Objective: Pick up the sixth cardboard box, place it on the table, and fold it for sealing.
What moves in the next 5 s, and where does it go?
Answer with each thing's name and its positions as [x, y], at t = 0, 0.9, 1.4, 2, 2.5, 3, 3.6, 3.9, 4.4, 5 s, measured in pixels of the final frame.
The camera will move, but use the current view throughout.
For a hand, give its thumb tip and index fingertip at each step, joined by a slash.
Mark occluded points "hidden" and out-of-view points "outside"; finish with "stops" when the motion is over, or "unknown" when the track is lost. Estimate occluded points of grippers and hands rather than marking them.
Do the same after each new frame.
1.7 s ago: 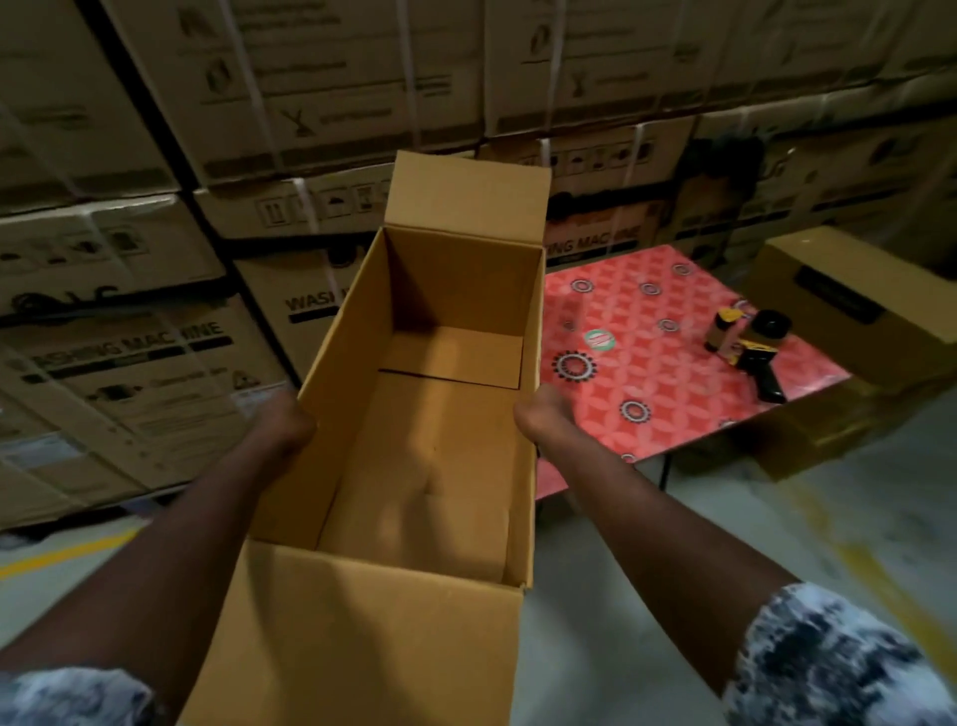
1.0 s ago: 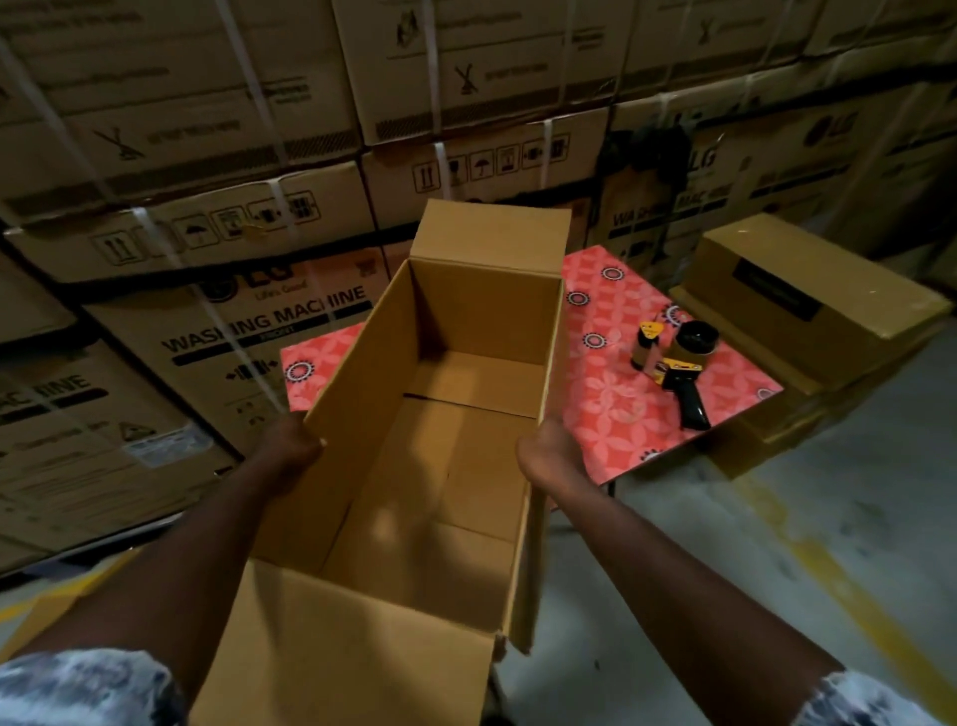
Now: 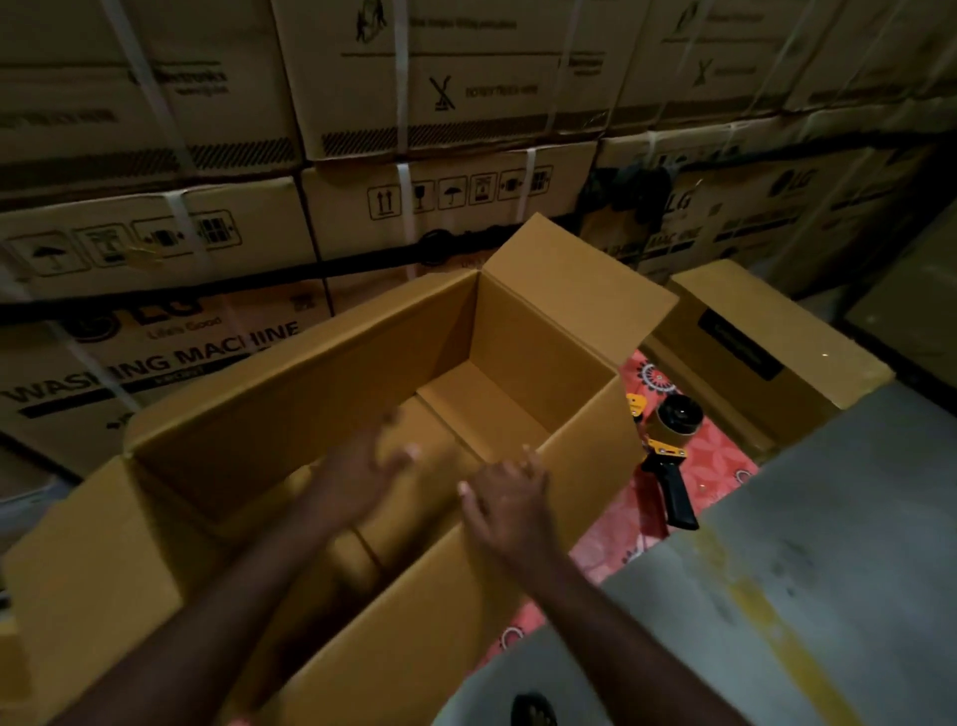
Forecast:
brown cardboard box with white label: [374, 494] [432, 488] [486, 495] [496, 497] [512, 493] [480, 485] [449, 473] [444, 467] [458, 479] [472, 488]
left hand: [432, 491]/[418, 448] [395, 600]/[407, 586] [307, 672]/[273, 640] [146, 638]/[144, 618] [319, 602]/[258, 557] [311, 572]/[247, 555] [250, 382]/[211, 386] [189, 349]/[195, 356] [215, 397]/[213, 386] [237, 532]/[180, 513]
right hand: [470, 483]/[473, 494] [547, 467]/[554, 490] [581, 465]/[583, 489] [743, 375]/[710, 364] [695, 374]/[663, 375] [606, 411]/[600, 372] [536, 317]/[550, 306] [539, 299]/[548, 260] [550, 319]/[548, 310] [585, 365]/[576, 338]

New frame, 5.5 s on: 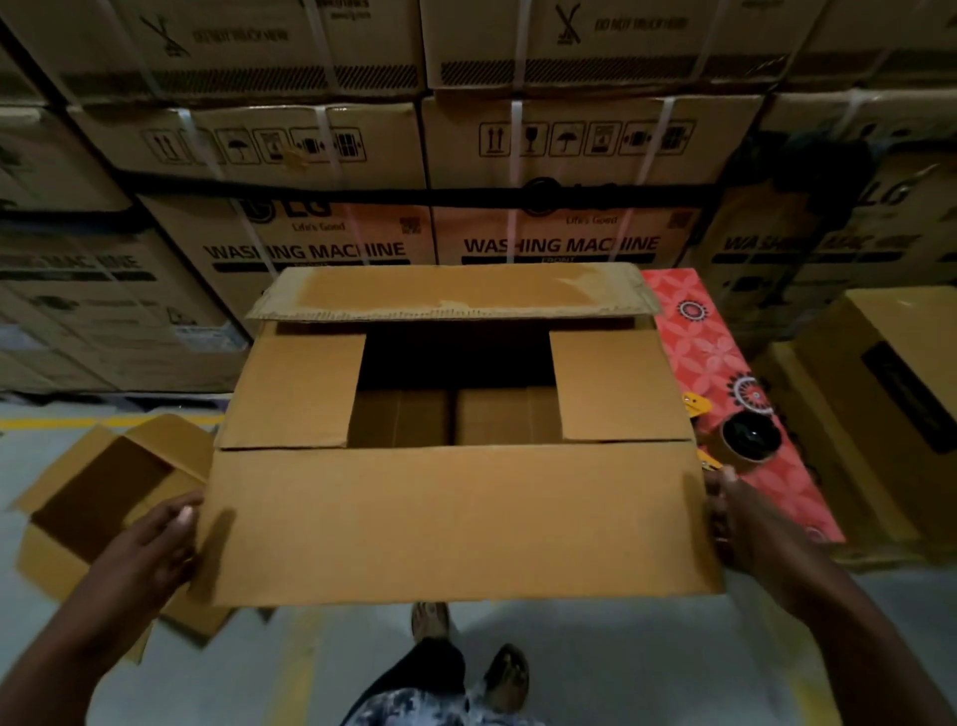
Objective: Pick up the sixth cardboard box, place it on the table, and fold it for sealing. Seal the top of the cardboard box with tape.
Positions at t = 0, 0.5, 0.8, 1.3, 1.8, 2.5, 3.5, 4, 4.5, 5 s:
brown cardboard box with white label: [456, 427] [455, 383] [455, 384] [456, 387] [458, 388] [506, 400] stops
black and yellow tape dispenser: [730, 446] [730, 446] [730, 446] [722, 455] [760, 390] [316, 270] [286, 294] [286, 313] [284, 312] [302, 311]
left hand: [177, 515]/[191, 500] [178, 415]/[192, 403] [255, 415]/[224, 379] [324, 395]/[305, 352] [334, 396]/[328, 364] [283, 307]/[307, 301] [226, 346]/[241, 340] [241, 370]/[247, 364] [227, 360]/[240, 346] [260, 375]/[255, 347]

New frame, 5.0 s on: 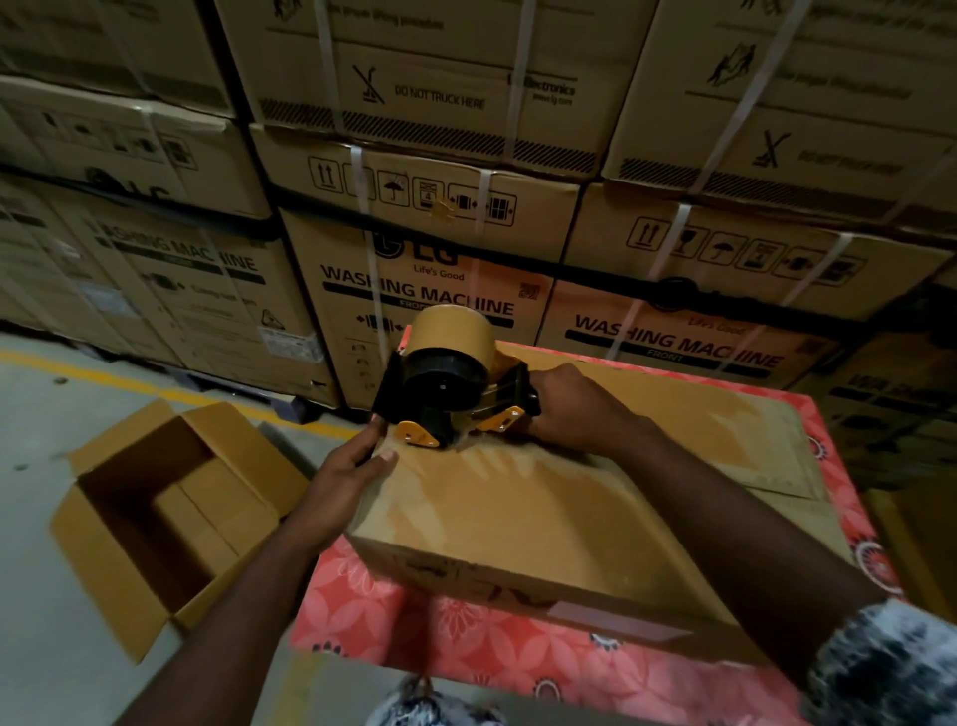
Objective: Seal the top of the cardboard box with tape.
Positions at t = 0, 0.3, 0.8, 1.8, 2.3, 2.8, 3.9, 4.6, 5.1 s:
brown cardboard box with white label: [598, 501] [595, 497] [598, 504] [562, 490] [551, 480] [527, 476] [493, 472] stops
black and yellow tape dispenser: [449, 386] [544, 396] [524, 397] [623, 426] [718, 437] [778, 454] [861, 469] [906, 488] [823, 539]
left hand: [397, 448]/[390, 410] [395, 451]/[390, 404] [469, 455]/[460, 416] [598, 495]/[569, 439] [596, 496]/[563, 438] [755, 525]/[698, 455] [913, 600]/[823, 488] [877, 580]/[807, 489] [874, 576]/[805, 486]
right hand: [493, 422]/[515, 410] [575, 434]/[586, 425] [563, 428]/[587, 414] [674, 464]/[689, 451] [773, 479]/[791, 466] [838, 495]/[843, 490] [905, 507]/[950, 511] [952, 529]/outside [869, 618]/[861, 586]

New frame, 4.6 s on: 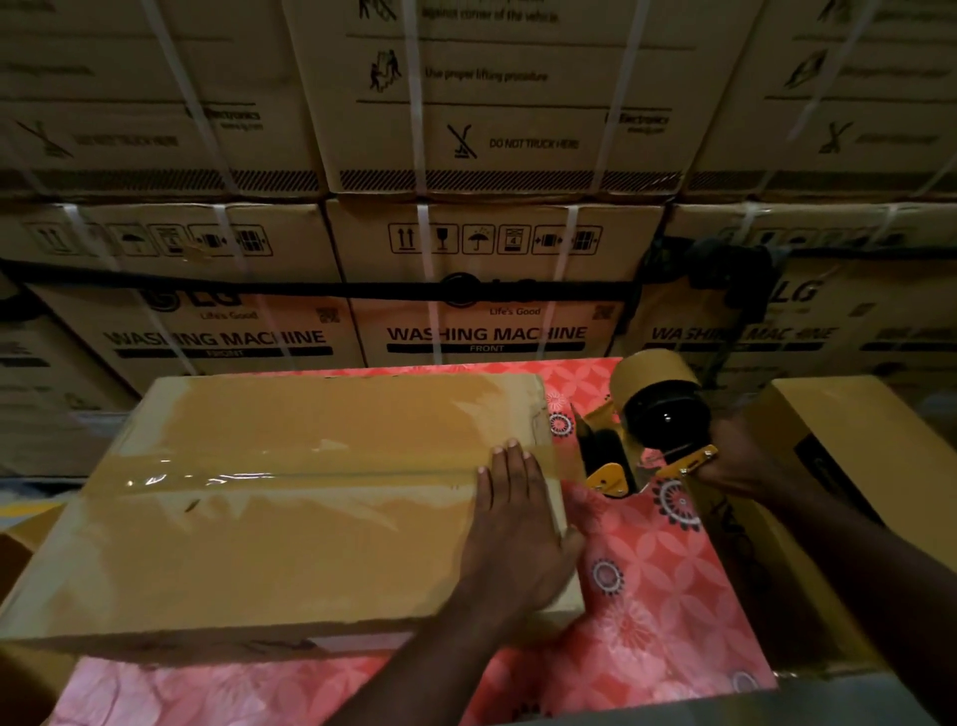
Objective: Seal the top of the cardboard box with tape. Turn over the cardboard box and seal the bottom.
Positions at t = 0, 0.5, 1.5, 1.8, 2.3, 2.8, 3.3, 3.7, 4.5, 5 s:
brown cardboard box with white label: [314, 509] [314, 508] [314, 515] [309, 516] [317, 512] [326, 508] [314, 510] [310, 514] [314, 505] [254, 466]
black and yellow tape dispenser: [650, 427] [606, 492] [615, 580] stops
left hand: [578, 526]/[528, 453] [578, 522]/[527, 450] [526, 517]/[515, 456] [474, 512]/[473, 459] [329, 507]/[342, 452] [162, 510]/[194, 460] [114, 504]/[102, 452] [95, 500]/[115, 466] [170, 404]/[172, 392] [71, 506]/[59, 503]
right hand: [676, 456]/[697, 461] [637, 559]/[634, 529] [533, 459]/[528, 462] [469, 489]/[488, 445] [327, 497]/[360, 456] [178, 534]/[234, 467] [64, 531]/[157, 472] [53, 530]/[116, 468] outside/[68, 494] [146, 692]/[121, 600]

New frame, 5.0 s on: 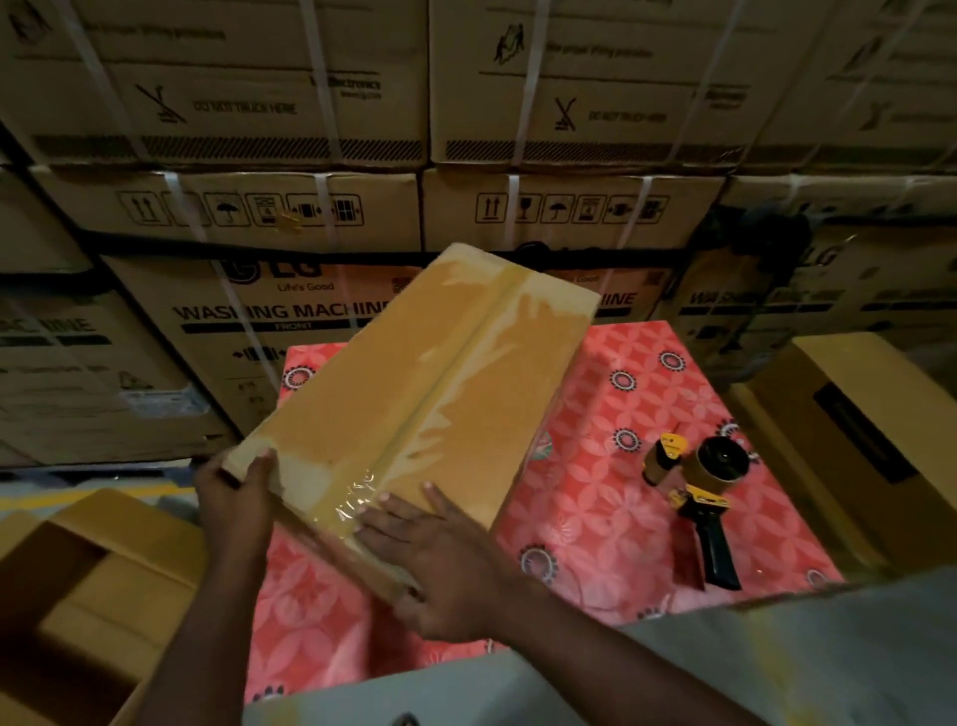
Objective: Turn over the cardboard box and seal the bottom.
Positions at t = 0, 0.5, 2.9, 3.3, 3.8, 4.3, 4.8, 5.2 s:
brown cardboard box with white label: [426, 412] [562, 436] [566, 439] [566, 439] [566, 439] [566, 439] [567, 439] [581, 448]
black and yellow tape dispenser: [701, 491] [701, 491] [621, 546] [546, 534] [530, 506] [520, 512] [517, 515] [523, 520]
left hand: [264, 455]/[242, 455] [485, 544]/[448, 554] [521, 605]/[575, 590] [492, 611]/[531, 617] [457, 568]/[485, 569] [464, 600]/[489, 610] [446, 581]/[451, 565] [466, 564]/[468, 530]
right hand: [395, 599]/[356, 525] [666, 544]/[625, 486] [681, 571]/[674, 567] [616, 567]/[604, 535] [616, 522]/[621, 507] [616, 522]/[617, 511] [614, 526]/[612, 509] [608, 534]/[605, 512]

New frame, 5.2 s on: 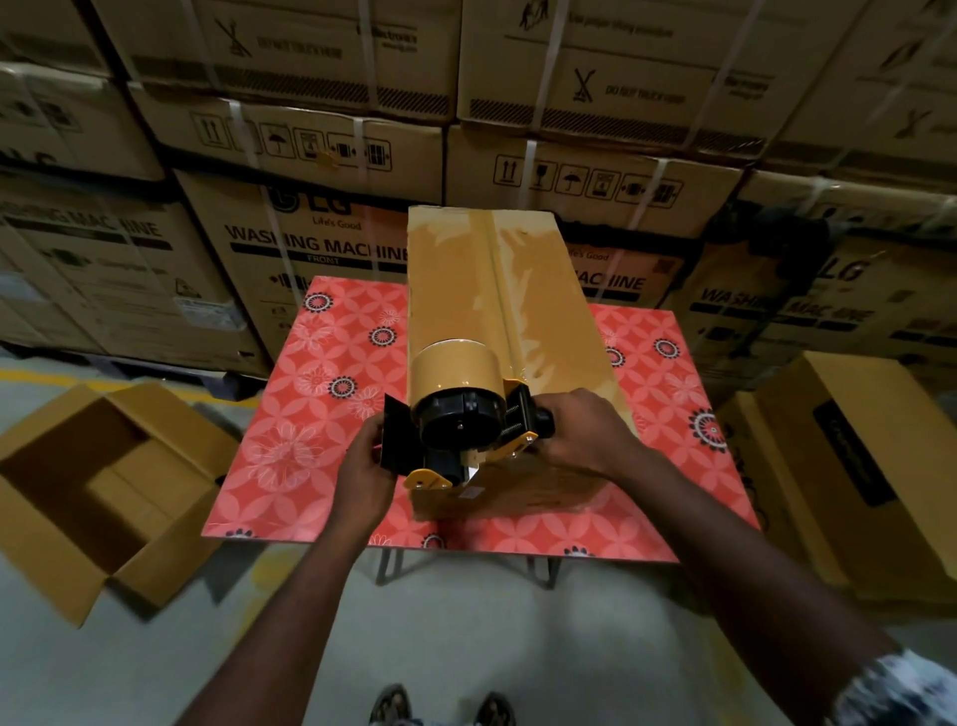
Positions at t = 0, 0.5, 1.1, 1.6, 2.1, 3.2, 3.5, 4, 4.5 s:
brown cardboard box with white label: [508, 359] [505, 357] [502, 362] [510, 363] [520, 369] [533, 364] [536, 366] [539, 364] [527, 369]
black and yellow tape dispenser: [458, 421] [526, 422] [568, 421] [670, 423] [671, 420] [675, 428] [658, 464] [688, 476] [714, 479]
left hand: [398, 440]/[404, 412] [406, 432]/[408, 414] [503, 492]/[510, 467] [507, 482]/[510, 437] [619, 489]/[612, 431] [596, 485]/[601, 435] [598, 485]/[603, 436] [599, 482]/[602, 435] [600, 473]/[601, 434]
right hand: [521, 438]/[527, 426] [583, 437]/[592, 426] [613, 446]/[632, 447] [703, 448]/[713, 453] [703, 451]/[698, 443] [695, 459]/[707, 452] [684, 500]/[710, 516] [651, 478]/[646, 510] [619, 455]/[606, 442]

